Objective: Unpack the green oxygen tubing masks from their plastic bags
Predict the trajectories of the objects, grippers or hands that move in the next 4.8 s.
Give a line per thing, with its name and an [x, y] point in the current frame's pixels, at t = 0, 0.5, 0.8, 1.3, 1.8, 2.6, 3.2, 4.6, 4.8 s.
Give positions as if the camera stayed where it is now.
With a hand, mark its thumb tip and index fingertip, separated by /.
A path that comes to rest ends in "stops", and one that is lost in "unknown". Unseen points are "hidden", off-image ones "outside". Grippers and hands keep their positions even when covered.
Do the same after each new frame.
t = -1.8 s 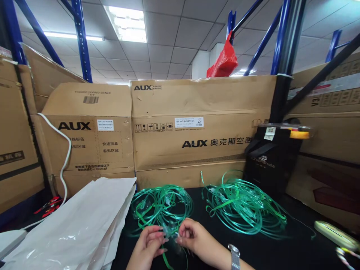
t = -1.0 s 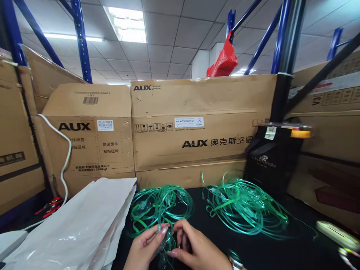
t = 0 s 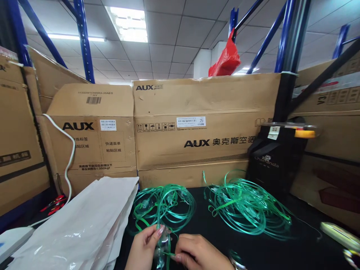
clear green oxygen mask: [162, 248] [159, 245] [159, 245] [160, 241] [166, 239] [171, 248] [167, 244] [166, 239] [155, 227]
green elastic strap: [170, 256] [172, 249] [173, 245] [178, 227] [174, 240] [176, 242] [175, 244] [173, 240] [170, 251]
left hand: [165, 228]/[169, 229] [161, 223]/[165, 227] [160, 223]/[163, 226] [160, 221]/[162, 222] [163, 225]/[168, 221] [170, 234]/[169, 233] [166, 228]/[165, 228] [164, 227]/[162, 226] [157, 222]/[152, 222]
right hand: [175, 256]/[178, 265] [177, 249]/[180, 259] [182, 245]/[185, 254] [190, 222]/[190, 228] [180, 225]/[179, 227] [181, 249]/[186, 258] [178, 252]/[187, 261] [173, 245]/[182, 256] [172, 259]/[180, 268]

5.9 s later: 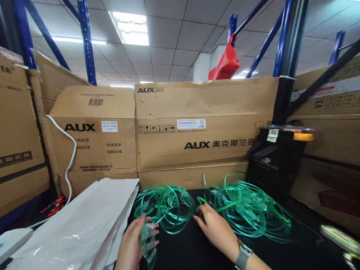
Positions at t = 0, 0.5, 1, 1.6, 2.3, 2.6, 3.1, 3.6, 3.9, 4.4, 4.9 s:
clear green oxygen mask: [148, 243] [150, 244] [154, 249] [167, 241] [173, 227] [164, 225] [165, 230] [178, 231] [180, 239] [179, 241] [180, 246]
green elastic strap: [201, 202] [197, 210] [240, 186] hidden hidden hidden hidden hidden hidden hidden hidden
green oxygen tubing: [174, 209] [174, 209] [174, 209] [174, 209] [181, 217] [179, 218] [181, 217] [177, 210] stops
small metal nose clip: hidden hidden hidden hidden hidden hidden hidden [170, 234] [172, 242] [173, 246] [173, 250]
left hand: [150, 216]/[149, 218] [154, 215]/[157, 222] [160, 219]/[162, 226] [174, 243]/[171, 226] [166, 222]/[174, 238] [158, 215]/[164, 223] [158, 219]/[166, 227] [177, 239]/[179, 236] [175, 249]/[184, 244] [170, 247]/[181, 247] [165, 252]/[179, 251]
right hand: [197, 216]/[196, 212] [205, 215]/[200, 214] [241, 185]/[243, 179] [188, 229]/[179, 218] [194, 203]/[196, 216] [191, 209]/[192, 221] [190, 211]/[190, 221] [187, 226]/[184, 217] [176, 247]/[178, 235] [184, 255]/[177, 241] [183, 261]/[177, 245]

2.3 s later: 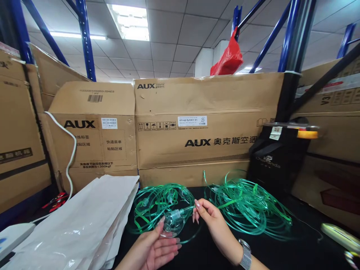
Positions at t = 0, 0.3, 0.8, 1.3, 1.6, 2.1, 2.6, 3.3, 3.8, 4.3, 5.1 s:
clear green oxygen mask: [173, 224] [164, 222] [166, 227] [178, 228] [180, 235] [179, 238] [179, 242] [181, 241] [180, 240] [178, 242] [174, 242]
green oxygen tubing: [181, 214] [179, 215] [181, 215] [177, 207] stops
small metal nose clip: hidden hidden hidden [170, 231] [172, 238] [173, 242] [173, 246] [177, 244] [177, 246] [175, 243] [172, 238]
left hand: [166, 219]/[174, 234] [158, 212]/[164, 220] [158, 216]/[166, 223] [177, 236]/[180, 233] [175, 245]/[184, 241] [170, 244]/[181, 244] [165, 248]/[178, 247] [176, 250]/[185, 248] [175, 248]/[181, 251] [176, 246]/[180, 249] [171, 234]/[175, 243]
right hand: [195, 200]/[196, 214] [191, 207]/[192, 218] [191, 208]/[190, 218] [187, 224]/[184, 214] [176, 244]/[178, 232] [183, 251]/[177, 238] [182, 257]/[177, 241] [184, 250]/[179, 242] [183, 248]/[179, 244] [184, 248]/[179, 246] [173, 249]/[176, 253]

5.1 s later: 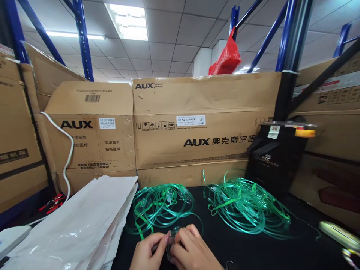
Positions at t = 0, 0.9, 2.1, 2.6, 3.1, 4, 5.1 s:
clear green oxygen mask: [173, 243] [170, 231] [169, 230] [167, 237] [162, 240] [163, 235] [165, 251]
green oxygen tubing: [174, 208] [174, 208] [175, 213] [175, 214] [175, 214] [174, 213] [175, 217]
small metal nose clip: [170, 238] [205, 192] hidden hidden hidden hidden hidden
left hand: [169, 235]/[174, 244] [160, 222]/[165, 226] [158, 220]/[165, 227] [161, 225]/[165, 225] [159, 221]/[160, 237] [160, 219]/[164, 223] [163, 226]/[162, 243]
right hand: [172, 250]/[175, 254] [210, 191]/[208, 193] [179, 233]/[181, 245] [179, 241]/[183, 261] [176, 243]/[179, 255] [179, 235]/[179, 252] [176, 269]/outside

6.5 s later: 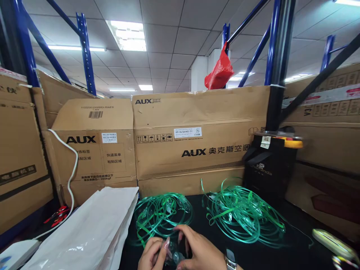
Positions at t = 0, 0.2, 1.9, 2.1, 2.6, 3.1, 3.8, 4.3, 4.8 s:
clear green oxygen mask: [175, 251] [173, 258] [173, 243] [172, 245] [177, 235] hidden hidden hidden hidden
green oxygen tubing: [172, 214] [172, 214] [172, 214] [172, 214] [172, 214] [172, 214] [165, 227] [181, 209] [174, 226]
right hand: outside/[174, 231] outside/[165, 240] [175, 256]/[169, 235] [175, 259]/[169, 236] [180, 244]/[178, 228] [214, 194]/[213, 186] [179, 235]/[177, 235] [202, 202]/[198, 205] [187, 221]/[187, 230]

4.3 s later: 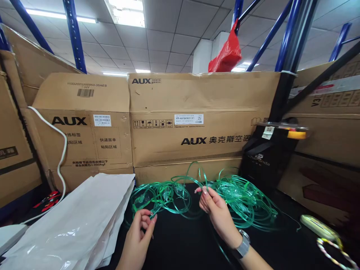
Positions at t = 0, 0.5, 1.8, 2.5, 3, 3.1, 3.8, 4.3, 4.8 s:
green oxygen tubing: [184, 197] [176, 215] [170, 209] [176, 233] [164, 232] [165, 234] [159, 220] [161, 222] [189, 198]
left hand: [156, 217]/[151, 213] [159, 222]/[160, 214] [155, 222]/[155, 218] [163, 218]/[162, 229] [141, 210]/[140, 230] [140, 209]/[139, 229] [130, 215]/[136, 230] [134, 218]/[140, 235] [157, 219]/[160, 219]
right hand: [202, 189]/[198, 193] [186, 209]/[186, 217] [189, 207]/[186, 203] [183, 210]/[179, 214] [179, 219]/[179, 217] [182, 220]/[179, 218] [178, 228]/[179, 235] [180, 224]/[178, 231] [205, 187]/[201, 188]

